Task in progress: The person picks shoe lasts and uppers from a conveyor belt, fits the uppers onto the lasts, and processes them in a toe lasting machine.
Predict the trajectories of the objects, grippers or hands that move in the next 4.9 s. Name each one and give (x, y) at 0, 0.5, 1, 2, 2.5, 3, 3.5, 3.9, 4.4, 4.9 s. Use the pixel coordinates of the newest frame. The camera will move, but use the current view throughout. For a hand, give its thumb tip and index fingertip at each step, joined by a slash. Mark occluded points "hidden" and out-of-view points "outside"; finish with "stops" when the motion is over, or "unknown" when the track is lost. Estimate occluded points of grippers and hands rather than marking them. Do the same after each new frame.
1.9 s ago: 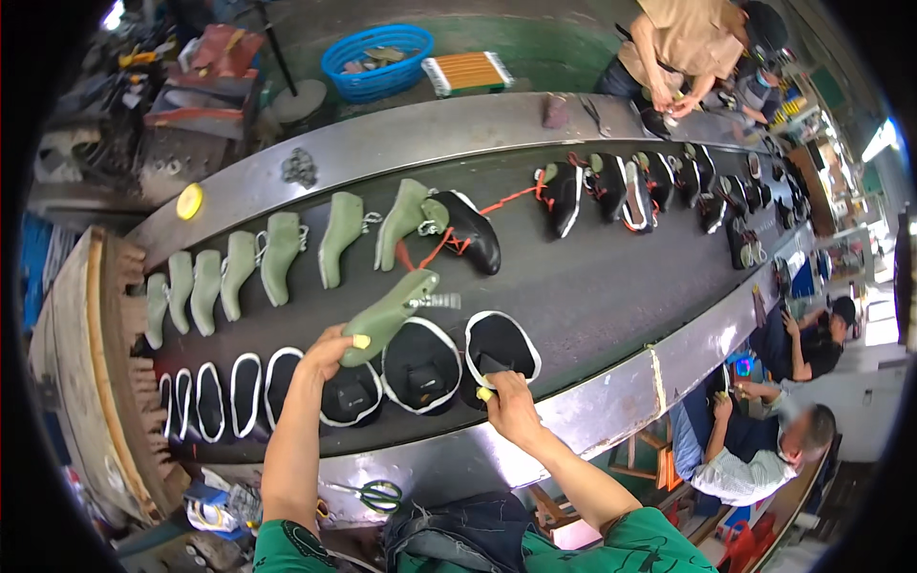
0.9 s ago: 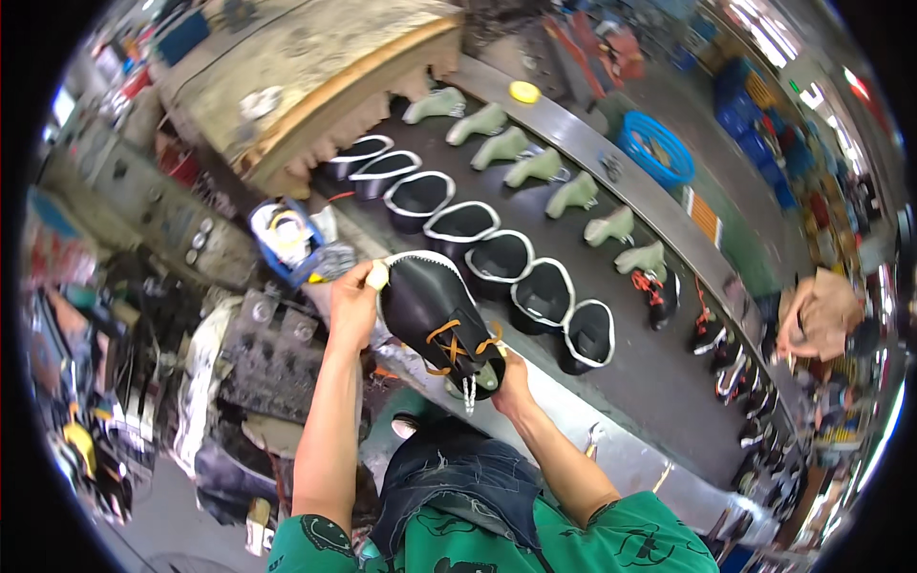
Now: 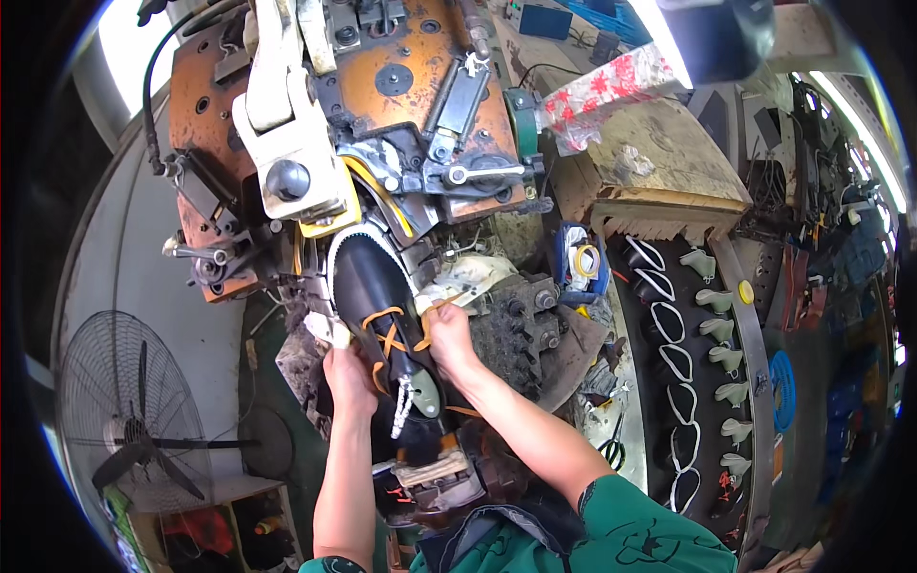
black shoe with red laces on a last: hidden hidden hidden (519, 487) (681, 474) (723, 529) (737, 520) stops
black upper with orange laces: (378, 312) (368, 307) (370, 312) (437, 341) hidden hidden hidden hidden hidden hidden
black upper with black laces: (685, 490) (685, 490) (685, 490) (685, 490) (685, 490) (685, 490) (710, 500) (721, 443) (665, 374) (604, 332)
green shoe last: (418, 390) (399, 386) (392, 391) (425, 388) hidden hidden hidden hidden hidden hidden
green shoe last: (735, 466) (735, 466) (735, 466) (735, 466) (735, 466) (735, 466) (734, 455) (746, 469) (694, 416) (666, 391)
left hand: (332, 328)/(350, 323) (337, 323)/(344, 316) (353, 353)/(360, 350) (433, 419)/(474, 382) (711, 451)/(713, 443) (711, 460)/(712, 458) (707, 446)/(715, 434) (708, 422)/(708, 416) (675, 324)/(674, 325) (593, 254)/(589, 262)
right hand: (423, 310)/(417, 321) (412, 303)/(405, 315) (423, 315)/(412, 320) (525, 521)/(495, 449) (668, 491)/(670, 485) (717, 534)/(719, 542) (684, 510)/(689, 504) (730, 473)/(726, 467) (657, 410)/(653, 408) (612, 337)/(604, 334)

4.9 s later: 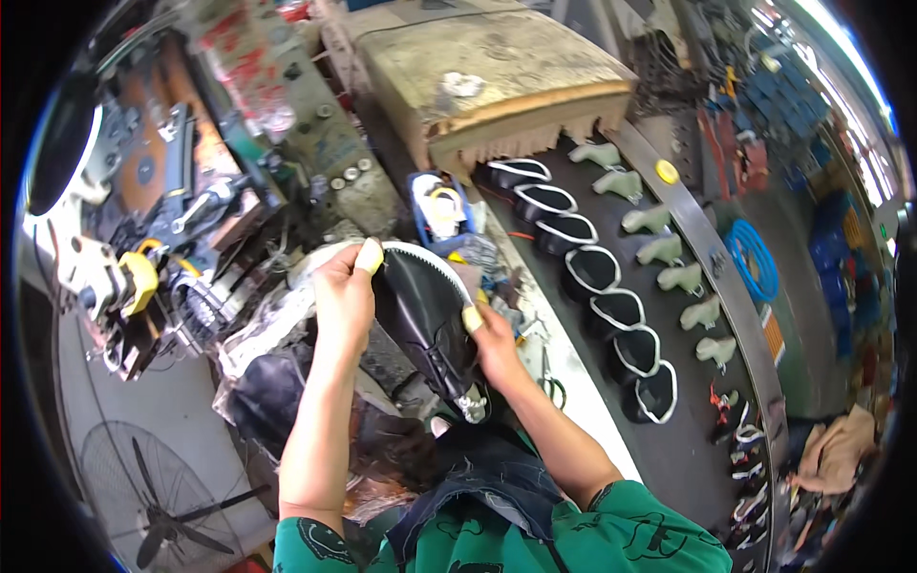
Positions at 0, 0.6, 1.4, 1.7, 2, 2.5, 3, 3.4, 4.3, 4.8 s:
black upper with orange laces: hidden hidden hidden hidden hidden hidden (292, 475) (575, 363) (733, 391) (733, 391)
black upper with black laces: (427, 324) (250, 358) (229, 335) (227, 335) (238, 342) (225, 347) (225, 347) hidden hidden hidden
black upper with black laces: (652, 393) (652, 393) (652, 393) (652, 393) (652, 393) (652, 393) (652, 393) (652, 393) (662, 422) (661, 364)
green shoe last: (471, 404) (254, 415) (214, 393) (217, 392) (226, 393) (216, 391) (216, 391) hidden hidden hidden
green shoe last: (716, 350) (716, 350) (716, 350) (716, 350) (716, 350) (716, 350) (716, 350) (716, 350) (718, 357) (687, 402)
left hand: (375, 244)/(384, 250) (193, 339)/(210, 321) (220, 357)/(225, 345) (226, 364)/(235, 354) (251, 383)/(259, 375) (343, 484)/(335, 471) (208, 424)/(255, 400) (573, 322)/(572, 320) (696, 357)/(702, 340) (658, 334)/(658, 333)
right hand: (472, 315)/(467, 311) (295, 325)/(296, 327) (267, 322)/(263, 326) (269, 326)/(266, 329) (285, 330)/(281, 332) (304, 339)/(302, 347) (355, 483)/(322, 439) (534, 401)/(569, 361) (647, 433)/(651, 429) (704, 389)/(698, 383)

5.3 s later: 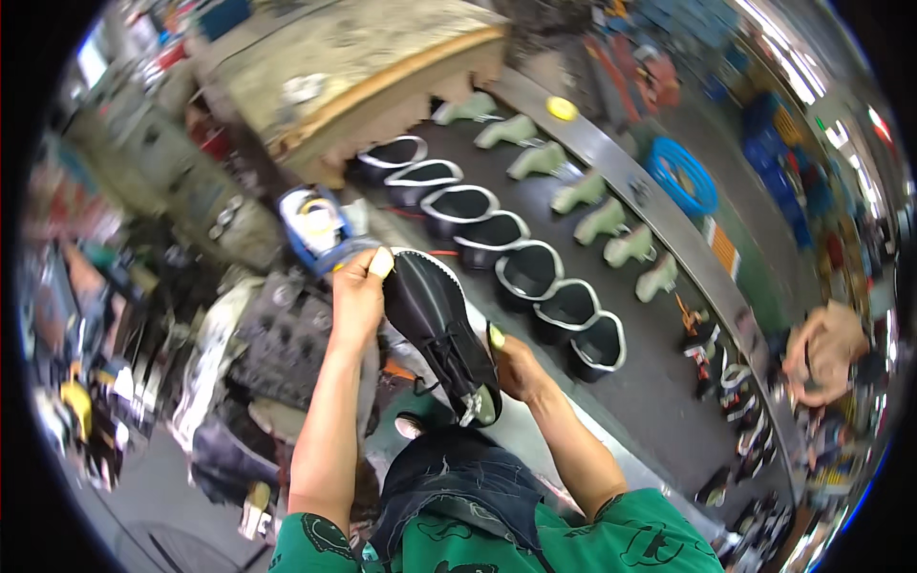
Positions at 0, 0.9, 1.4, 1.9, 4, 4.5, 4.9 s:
black upper with black laces: hidden hidden hidden hidden (542, 273) (637, 346) (687, 311)
black upper with black laces: (437, 329) (178, 416) (177, 412) (186, 421) hidden hidden hidden
green shoe last: hidden hidden hidden hidden (501, 312) (617, 350) (670, 304)
green shoe last: (479, 404) (241, 452) (244, 450) (265, 456) hidden hidden hidden
left hand: (387, 254)/(396, 258) (168, 438)/(172, 432) (174, 440)/(176, 431) (272, 468)/(268, 464) (521, 258)/(547, 277) (568, 298)/(568, 302) (650, 293)/(648, 271)
right hand: (488, 333)/(469, 335) (190, 395)/(188, 402) (194, 395)/(195, 403) (234, 390)/(231, 394) (582, 274)/(556, 271) (662, 338)/(655, 354) (614, 351)/(620, 345)

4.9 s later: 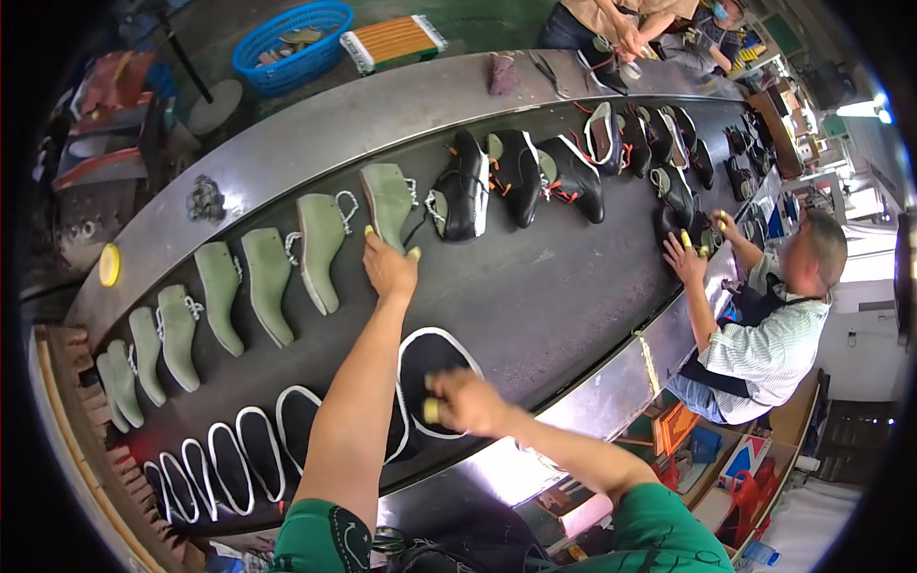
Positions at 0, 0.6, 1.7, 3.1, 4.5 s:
black upper with brown laces: (437, 380) (379, 480) outside outside hidden
green shoe last: (387, 205) (334, 419) outside outside hidden
left hand: (397, 247)/(363, 234) (314, 451)/(304, 428) unknown
right hand: (444, 396)/(442, 375) (427, 450)/(421, 449) outside outside outside/(358, 548)

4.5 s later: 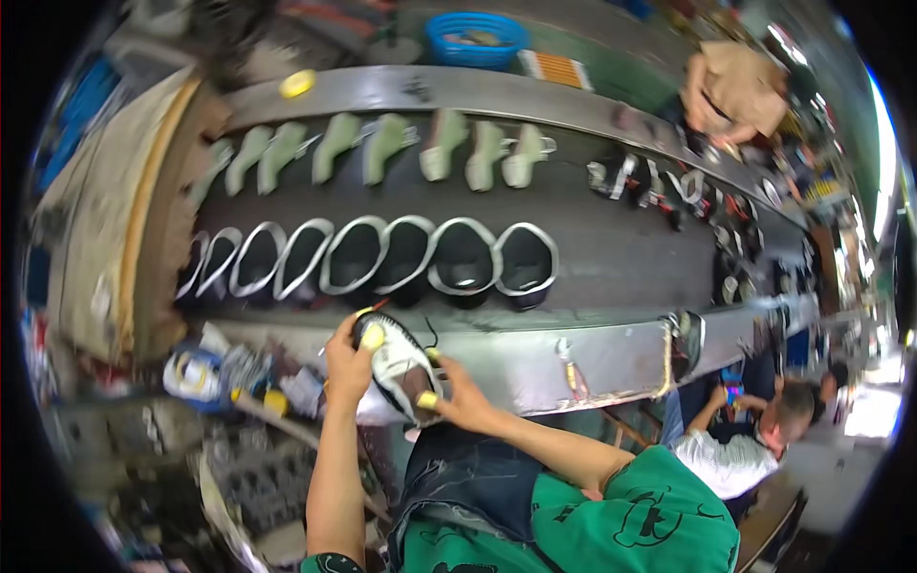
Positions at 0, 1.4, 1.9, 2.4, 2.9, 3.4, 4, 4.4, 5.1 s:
black upper with black laces: (401, 370) (587, 168) stops
black upper with brown laces: hidden hidden hidden hidden hidden hidden hidden outside (333, 393)
black upper with brown laces: (526, 264) (431, 269) (242, 471) outside outside outside outside outside hidden
green shoe last: (524, 155) hidden (295, 520) outside outside outside outside outside hidden
left hand: (379, 333)/(376, 315) (372, 265)/(382, 257) (183, 444)/(196, 439) outside outside outside (384, 568)/(373, 565) outside (318, 353)/(317, 334)
right hand: (432, 399)/(439, 358) (511, 249)/(495, 253) (270, 419)/(278, 426) outside (229, 570)/(231, 571) (232, 570)/(235, 572) (240, 553)/(245, 554) outside (363, 424)/(365, 360)

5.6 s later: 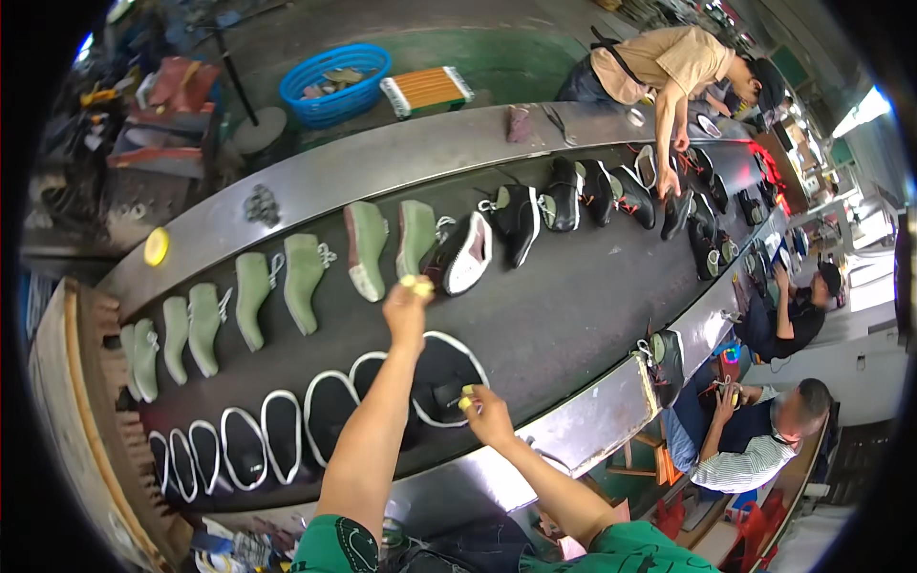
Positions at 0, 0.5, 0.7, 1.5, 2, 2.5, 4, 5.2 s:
black upper with red-orange laces: (447, 380) (457, 382) (451, 393) outside hidden hidden hidden hidden
green shoe last: (415, 236) (394, 255) (353, 317) outside hidden outside outside hidden
left hand: (421, 288)/(405, 274) (377, 293)/(366, 278) (339, 356)/(332, 336) outside unknown
right hand: (462, 405)/(466, 391) (469, 433)/(465, 425) (457, 434)/(451, 425) (312, 566)/(315, 568) outside outside outside (423, 438)/(423, 426)

